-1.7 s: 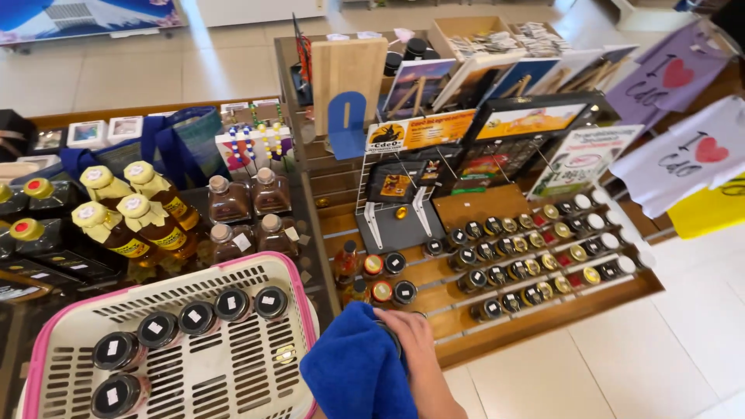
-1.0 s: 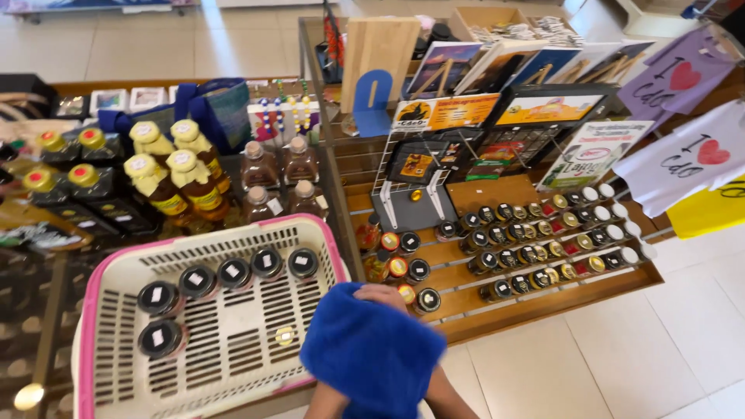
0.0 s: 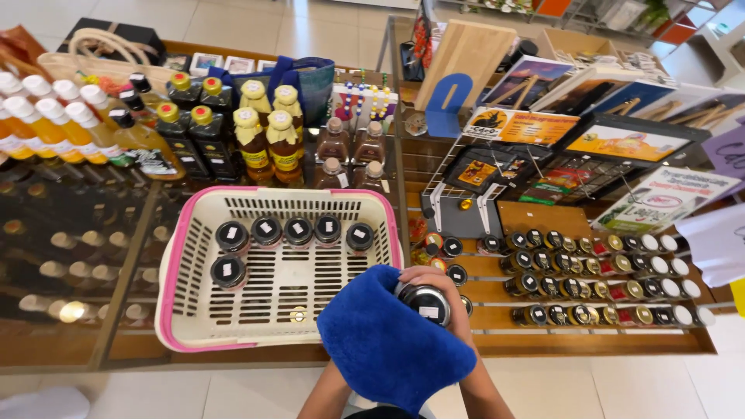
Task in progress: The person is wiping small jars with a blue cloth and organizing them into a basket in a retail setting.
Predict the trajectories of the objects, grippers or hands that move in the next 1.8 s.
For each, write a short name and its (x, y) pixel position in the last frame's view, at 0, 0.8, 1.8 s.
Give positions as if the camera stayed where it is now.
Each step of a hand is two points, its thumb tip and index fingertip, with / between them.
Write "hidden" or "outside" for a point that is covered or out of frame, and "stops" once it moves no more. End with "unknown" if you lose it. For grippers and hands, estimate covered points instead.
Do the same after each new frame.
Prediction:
blue cloth: (384, 343) (257, 350) (271, 341)
small black-lidded jar: (425, 305) (303, 267) (268, 266)
left hand: (409, 303)/(401, 283) (218, 345)/(236, 320) (232, 337)/(252, 313)
right hand: (405, 314)/(411, 285) (308, 251)/(290, 257) (281, 277)/(286, 251)

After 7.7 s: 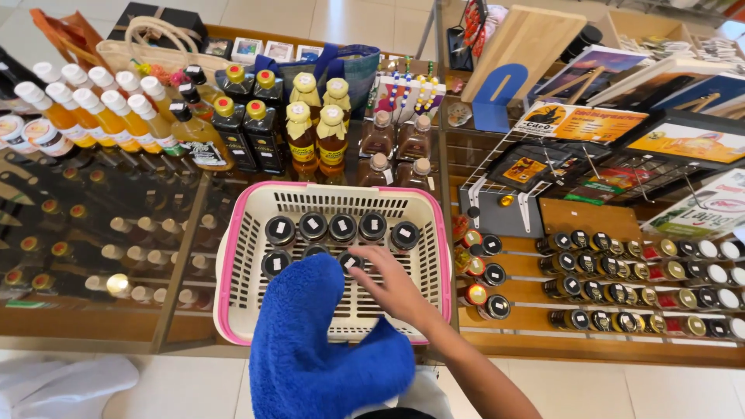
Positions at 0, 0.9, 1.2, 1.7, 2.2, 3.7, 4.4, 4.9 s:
blue cloth: hidden (500, 344) (557, 407) (580, 355) (541, 281) (502, 269) (507, 283) (502, 276)
right hand: (354, 279)/(354, 249) (645, 351)/(609, 332) outside/(639, 380) (615, 361)/(596, 346) (553, 277)/(570, 260) (547, 268)/(552, 248) (537, 258)/(546, 237) (536, 258)/(546, 237)

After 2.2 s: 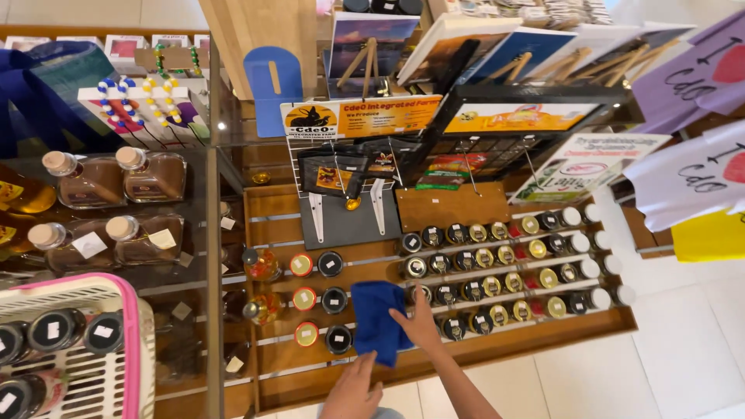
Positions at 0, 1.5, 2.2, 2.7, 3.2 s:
blue cloth: (380, 319) (361, 294) (364, 311) (360, 303) (365, 329)
left hand: (380, 386)/(371, 352) (373, 272)/(363, 255) (378, 288)/(370, 270) (370, 278)/(361, 262) (382, 306)/(372, 286)
right hand: (395, 310)/(415, 283) (400, 291)/(405, 265) (390, 279)/(399, 252) stops

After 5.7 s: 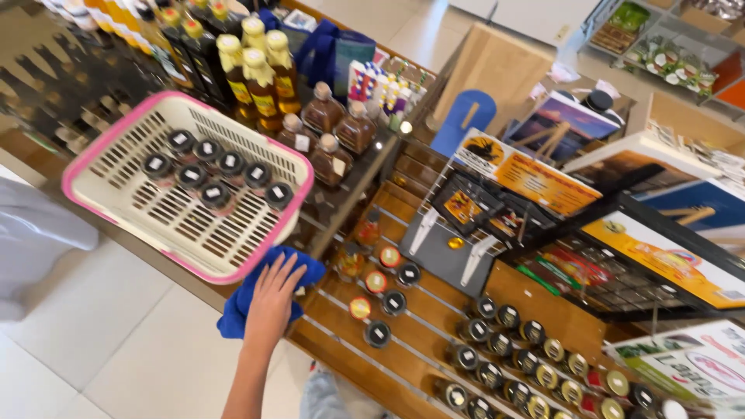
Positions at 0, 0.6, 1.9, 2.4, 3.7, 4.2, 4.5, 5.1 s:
small black-lidded jar: (215, 197) (215, 197) (241, 209) (245, 210) (444, 269) (448, 306) (441, 299) (440, 299)
small black-lidded jar: (278, 197) (278, 197) (274, 212) (275, 212) (488, 295) (469, 315) (459, 310) (458, 306)
left hand: (289, 294)/(303, 268) (269, 255)/(271, 241) (253, 225)/(238, 195) (252, 228)/(251, 195) (435, 291)/(454, 252) (440, 315)/(454, 296) (433, 308)/(447, 289) (430, 310)/(445, 289)

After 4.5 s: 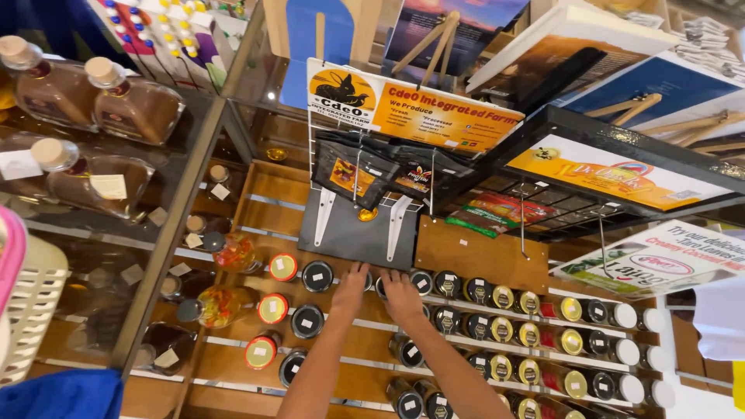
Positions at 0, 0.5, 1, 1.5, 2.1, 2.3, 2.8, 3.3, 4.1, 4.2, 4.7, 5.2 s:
small black-lidded jar: outside outside outside outside outside outside outside outside outside outside outside (363, 351)
left hand: (356, 291)/(367, 263) (354, 292)/(366, 262) (357, 290)/(361, 262) (349, 308)/(359, 278) (353, 304)/(357, 275) (363, 317)/(360, 285) outside/(309, 397) outside outside outside outside outside
right hand: (388, 303)/(384, 270) (382, 301)/(382, 264) (392, 299)/(381, 272) (381, 304)/(389, 283) (384, 306)/(387, 283) (385, 309)/(389, 285) (373, 390)/(372, 364) outside outside outside outside (335, 393)/(369, 313)

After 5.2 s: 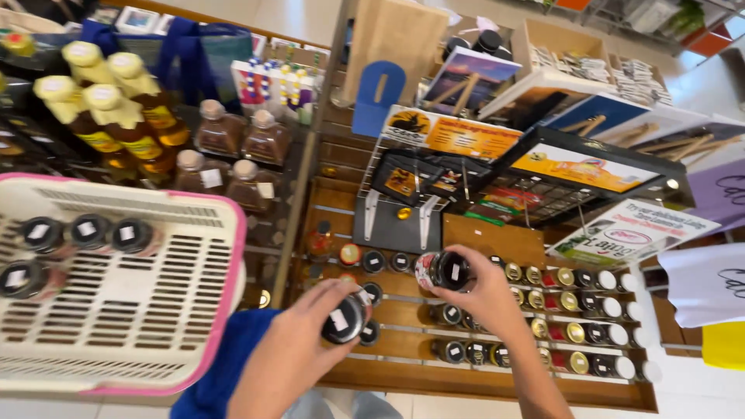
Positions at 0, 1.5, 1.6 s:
small black-lidded jar: (346, 318) (401, 300) (400, 299)
small black-lidded jar: (445, 271) (417, 302) (417, 302)
left hand: (350, 341)/(349, 281) (396, 314)/(396, 285) (396, 314)/(397, 286)
right hand: (433, 293)/(444, 253) (415, 320)/(419, 288) (415, 319)/(421, 288)

